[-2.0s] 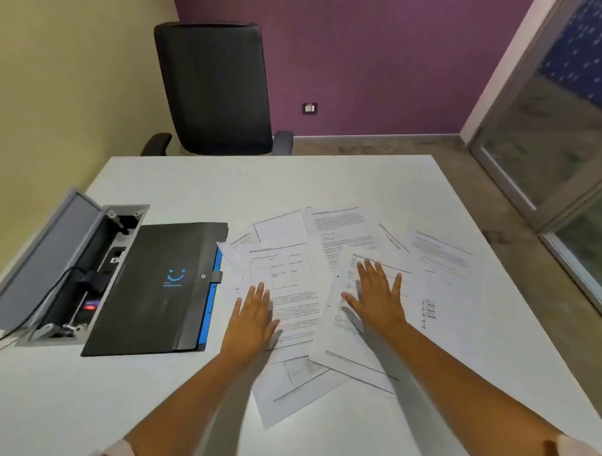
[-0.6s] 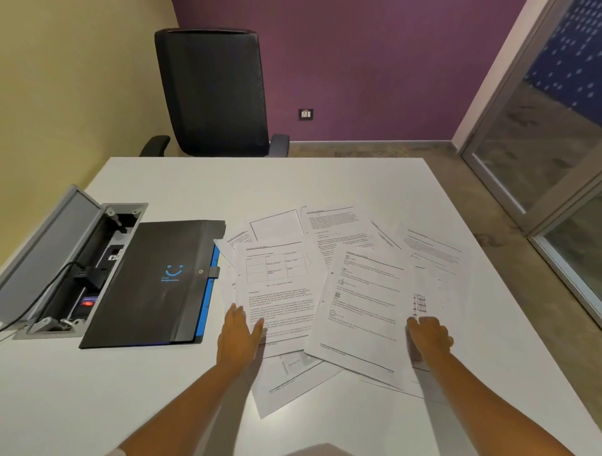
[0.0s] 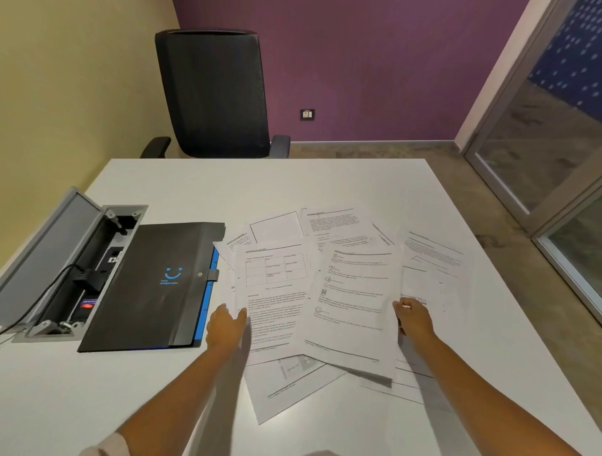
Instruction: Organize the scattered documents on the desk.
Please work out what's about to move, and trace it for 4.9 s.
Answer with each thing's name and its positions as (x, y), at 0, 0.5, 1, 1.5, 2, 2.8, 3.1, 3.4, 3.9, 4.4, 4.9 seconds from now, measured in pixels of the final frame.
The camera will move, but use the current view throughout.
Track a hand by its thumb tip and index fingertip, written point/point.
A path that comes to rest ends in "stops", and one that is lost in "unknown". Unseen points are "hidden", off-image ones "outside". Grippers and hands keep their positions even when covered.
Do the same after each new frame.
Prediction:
printed sheet with icon list: (350, 308) (315, 308) (296, 303) (313, 263) (311, 273) (257, 325) (266, 326) (257, 329) (256, 329) (225, 316) (225, 316)
printed sheet with table: (273, 301) (259, 300) (270, 233) (280, 191) hidden hidden hidden hidden hidden hidden hidden
sheet with organization chart: (428, 301) (428, 301) (428, 301) (428, 301) (428, 301) (428, 301) (428, 301) (428, 301) (428, 301) (428, 301) (391, 307)
sheet with gray figure: (290, 381) (290, 381) (290, 381) (290, 381) (290, 381) (290, 381) (328, 348) (320, 355) stops
left hand: (244, 308)/(226, 307) (239, 301)/(231, 311) (264, 301)/(262, 304) (268, 281)/(268, 269) (281, 300)/(273, 289) (228, 347)/(232, 345) (233, 349)/(231, 347) (219, 350)/(218, 347) (209, 348)/(193, 330) (228, 327)/(220, 319) (260, 317)/(262, 319)
right hand: (396, 303)/(394, 307) (361, 300)/(358, 299) (333, 308)/(339, 296) (352, 273)/(353, 262) (341, 310)/(342, 301) (339, 330)/(336, 335) (334, 336)/(336, 337) (359, 329)/(355, 329) (426, 328)/(434, 327) (420, 343)/(442, 343) (437, 314)/(436, 312)

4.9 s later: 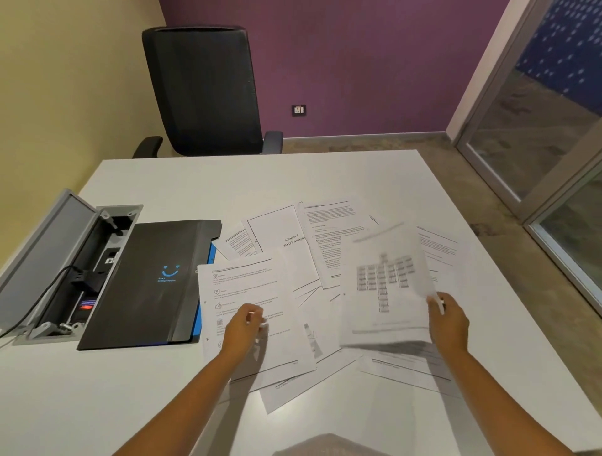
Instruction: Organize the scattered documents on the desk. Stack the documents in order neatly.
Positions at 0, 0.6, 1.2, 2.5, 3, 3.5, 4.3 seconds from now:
sheet with organization chart: (386, 285) (298, 284) (242, 307) (278, 278) (318, 168) hidden hidden
sheet with gray figure: (320, 346) (320, 346) (314, 341) (327, 255) (318, 264) (328, 269) (249, 316)
left hand: (260, 309)/(263, 311) (267, 307)/(261, 302) (224, 338)/(219, 337) (269, 297)/(267, 290) (260, 253)/(273, 251) (295, 276)/(288, 262) (207, 321)/(200, 321)
right hand: (432, 299)/(432, 297) (369, 301)/(365, 314) (343, 335)/(354, 335) (386, 300)/(380, 289) (359, 293)/(360, 271) (357, 282)/(362, 268) (294, 321)/(303, 306)

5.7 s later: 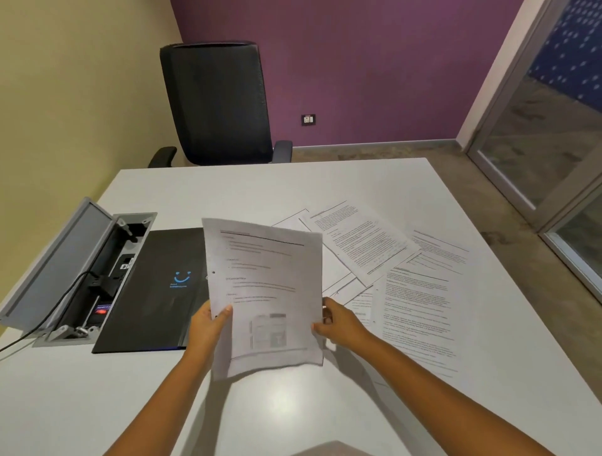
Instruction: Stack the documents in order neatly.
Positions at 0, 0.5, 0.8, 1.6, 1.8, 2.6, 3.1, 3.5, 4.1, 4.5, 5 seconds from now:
sheet with gray figure: (266, 299) (265, 343) (267, 344) (247, 310) stops
sheet of dense text: (419, 320) (419, 320) (415, 329) (346, 295) (328, 304) (311, 305) (315, 296) (334, 346) hidden hidden hidden
sheet with paragraph and short bullet list: (440, 251) (440, 251) (440, 251) (440, 251) (440, 251) (458, 280) (403, 261) (369, 264) (384, 281) (359, 279) (259, 318)
left hand: (231, 306)/(229, 297) (232, 342)/(229, 342) (221, 333)/(214, 323) (311, 307)/(316, 310) (292, 317)/(290, 311) (275, 317)/(273, 316) (281, 308)/(277, 302) (297, 286)/(301, 283) (308, 270)/(317, 263) (303, 285)/(303, 283) (234, 326)/(229, 326)
right hand: (310, 325)/(311, 306) (426, 331)/(442, 318) (437, 351)/(471, 349) (382, 303)/(381, 300) (386, 313)/(387, 312) (476, 347)/(478, 342) (414, 331)/(408, 330) (381, 325)/(384, 321) (385, 307)/(398, 282) (378, 307)/(382, 298) (306, 336)/(318, 320)

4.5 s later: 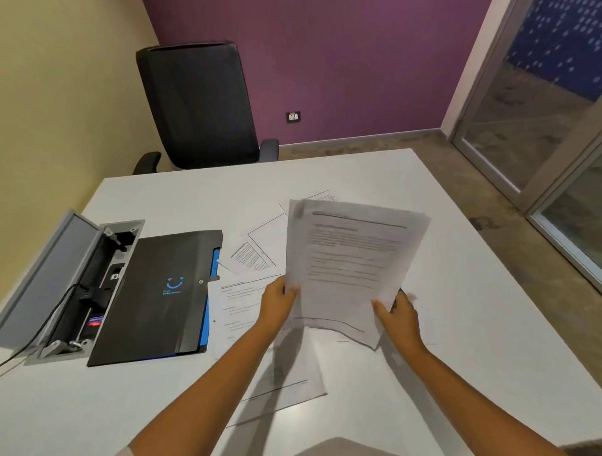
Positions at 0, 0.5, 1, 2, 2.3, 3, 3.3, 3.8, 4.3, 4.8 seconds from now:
sheet with paragraph and short bullet list: (346, 271) (267, 320) (264, 303) (247, 326) (246, 327) (251, 327) (236, 315) stops
sheet with text paragraphs: (319, 221) (319, 221) (319, 221) (319, 221) (319, 221) (347, 221) (347, 220) (337, 222) (276, 269) (282, 266)
left hand: (297, 282)/(297, 280) (231, 328)/(226, 328) (223, 337)/(223, 332) (205, 360)/(201, 355) (205, 363)/(198, 357) (218, 345)/(197, 327) (210, 321)/(199, 306) (240, 305)/(247, 304) (258, 330)/(258, 322) (261, 331)/(264, 327)
right hand: (372, 298)/(376, 289) (303, 333)/(314, 316) (310, 338)/(311, 329) (324, 296)/(329, 278) (332, 314)/(333, 290) (359, 290)/(361, 279) (345, 292)/(346, 284) (331, 285)/(338, 262) (303, 321)/(299, 326) (378, 275)/(389, 262)

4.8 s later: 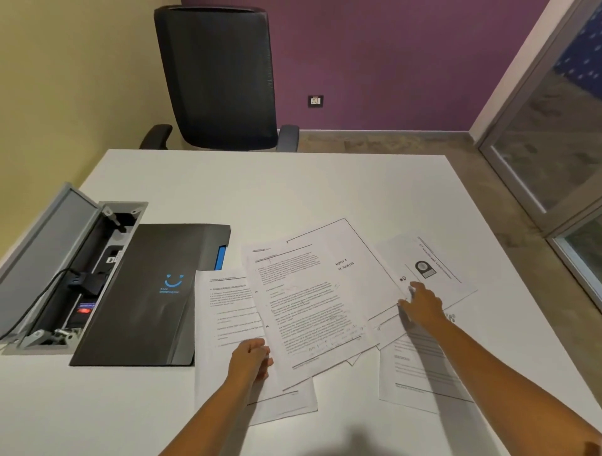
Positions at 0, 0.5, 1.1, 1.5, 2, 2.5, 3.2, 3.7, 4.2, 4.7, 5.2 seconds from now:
sheet with text paragraphs: (306, 308) (308, 305) (324, 327) (340, 323) (310, 285) (322, 322) (290, 359) (322, 218) hidden hidden hidden
bordered chapter title sheet: (350, 268) (355, 273) (405, 319) (439, 302) hidden (594, 445) (383, 351) (407, 335) (409, 364) (292, 361) (276, 380)
left hand: (264, 352)/(267, 348) (273, 349)/(273, 342) (272, 359)/(277, 351) (303, 345)/(302, 339) (326, 330)/(331, 324) (307, 377)/(313, 364) (286, 325)/(301, 348) (304, 333)/(309, 321) (312, 327)/(312, 315) (231, 341)/(228, 342) (222, 382)/(215, 376)
right hand: (398, 301)/(411, 287) (385, 308)/(389, 292) (394, 348)/(391, 348) (388, 340)/(384, 330) (381, 312)/(375, 295) (414, 300)/(411, 292) (395, 364)/(389, 352) (394, 339)/(402, 318) (374, 344)/(377, 328) (315, 335)/(318, 323) (306, 380)/(309, 383)

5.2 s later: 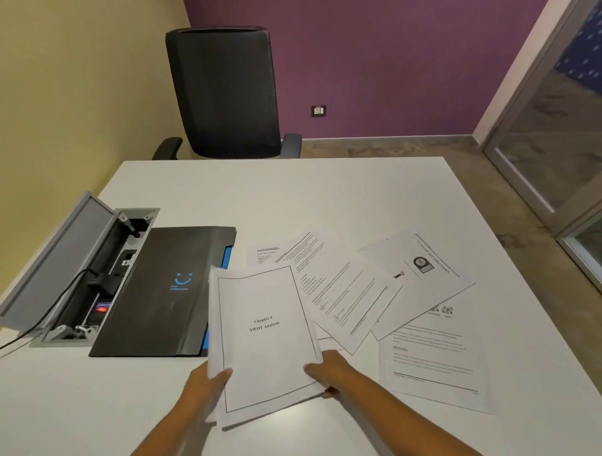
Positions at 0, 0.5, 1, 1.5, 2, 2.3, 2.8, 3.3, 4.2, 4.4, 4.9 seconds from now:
bordered chapter title sheet: (265, 334) (265, 292) (285, 325) (238, 331) (252, 325) (243, 316) stops
sheet with bullets and small icons: (339, 287) (339, 287) (339, 287) (339, 287) (339, 283) (363, 272) (331, 327) (306, 321) (304, 316) stops
sheet with two tool pictures: (414, 277) (414, 277) (414, 277) (414, 277) (414, 277) (414, 277) (414, 277) (414, 277) (405, 263) (401, 260) (402, 254)
printed sheet with logos: (433, 353) (433, 353) (433, 353) (433, 353) (433, 353) (433, 353) (433, 353) (433, 353) (401, 346) (397, 341) (397, 341)
left hand: (228, 371)/(222, 367) (238, 330)/(233, 314) (251, 344)/(242, 333) (219, 359)/(209, 359) (231, 353)/(218, 351) (219, 345)/(211, 343) (297, 326)/(300, 337) (259, 348)/(260, 347) stops
right hand: (307, 368)/(310, 372) (319, 330)/(317, 311) (324, 360)/(321, 351) (374, 330)/(371, 322) (354, 338)/(356, 339) (382, 320)/(382, 316) (315, 377)/(319, 376) (416, 317)/(419, 321) (388, 300)/(389, 307) (388, 296)/(391, 300) (408, 277)/(400, 280)

